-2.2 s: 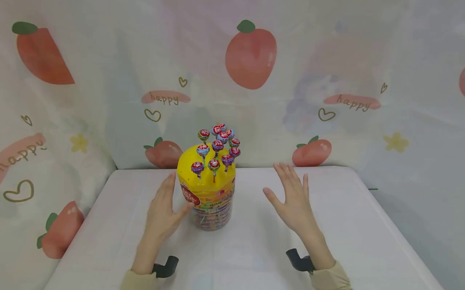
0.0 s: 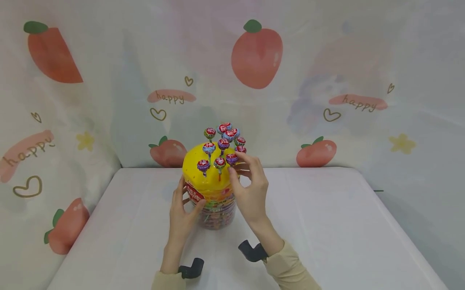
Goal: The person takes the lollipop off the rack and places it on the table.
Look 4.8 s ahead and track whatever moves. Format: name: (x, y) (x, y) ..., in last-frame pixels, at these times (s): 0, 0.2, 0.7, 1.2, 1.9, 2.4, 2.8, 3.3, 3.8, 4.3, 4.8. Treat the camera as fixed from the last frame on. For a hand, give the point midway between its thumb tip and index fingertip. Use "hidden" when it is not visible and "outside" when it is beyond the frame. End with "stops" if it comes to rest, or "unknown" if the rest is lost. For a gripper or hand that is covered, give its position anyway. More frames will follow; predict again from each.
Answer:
purple lollipop: (232, 160) (232, 160) (233, 158) (244, 154) (257, 168) (259, 174) (258, 176) (255, 183) (256, 190) stops
right hand: (240, 161) (240, 160) (242, 159) (253, 155) (265, 167) (268, 175) (267, 176) (264, 183) (266, 190) stops

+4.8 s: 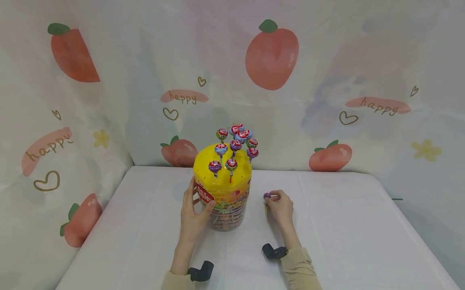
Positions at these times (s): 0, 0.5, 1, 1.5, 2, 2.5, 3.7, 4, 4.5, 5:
purple lollipop: (253, 153) (253, 153) (253, 153) (253, 153) (253, 153) (252, 152) (262, 148) (268, 156) (277, 173) (280, 181)
right hand: (276, 195) (276, 189) (274, 182) (275, 175) (269, 163) (262, 157) (271, 152) (276, 160) (285, 176) (288, 184)

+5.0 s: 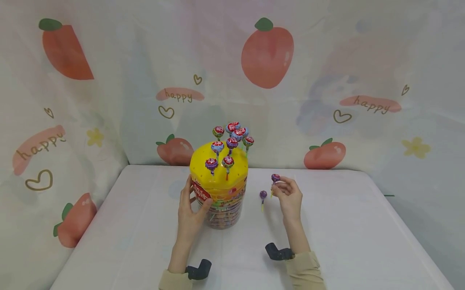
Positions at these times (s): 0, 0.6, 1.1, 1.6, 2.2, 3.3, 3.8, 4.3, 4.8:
purple lollipop: (275, 179) (274, 187) (272, 190) (273, 194) stops
right hand: (283, 182) (282, 190) (282, 194) (282, 196) (283, 196) (279, 181) (262, 176) (246, 172) (239, 168)

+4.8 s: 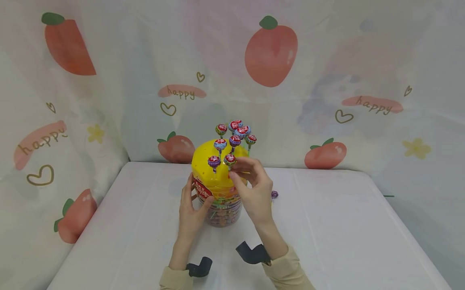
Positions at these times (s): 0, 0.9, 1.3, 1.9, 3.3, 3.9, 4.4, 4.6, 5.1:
green lollipop with red stick: (230, 160) (230, 160) (235, 156) (253, 164) (285, 177) (284, 186) (282, 190) (282, 192) (281, 195)
right hand: (241, 167) (240, 162) (244, 159) (261, 166) (292, 180) (292, 189) (292, 194) stops

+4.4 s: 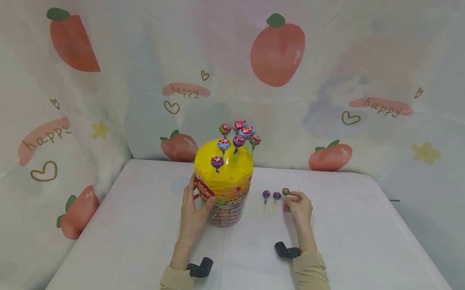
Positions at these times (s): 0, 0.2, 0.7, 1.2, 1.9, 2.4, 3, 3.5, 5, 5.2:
right hand: (295, 196) (296, 196) (296, 199) (299, 198) (292, 184) (272, 180) (255, 176) (239, 175) (227, 163) (228, 162)

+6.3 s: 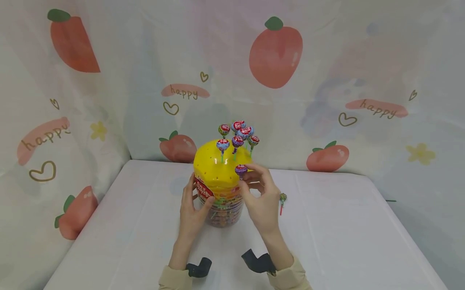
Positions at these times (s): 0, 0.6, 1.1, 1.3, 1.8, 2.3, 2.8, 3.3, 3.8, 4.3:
purple lollipop: (241, 171) (262, 174) (278, 174) (285, 176) (290, 182) (292, 189) (292, 195) (290, 198) stops
right hand: (251, 173) (271, 177) (287, 178) (293, 179) (298, 184) (301, 192) (302, 198) (303, 200) (306, 199) (308, 187)

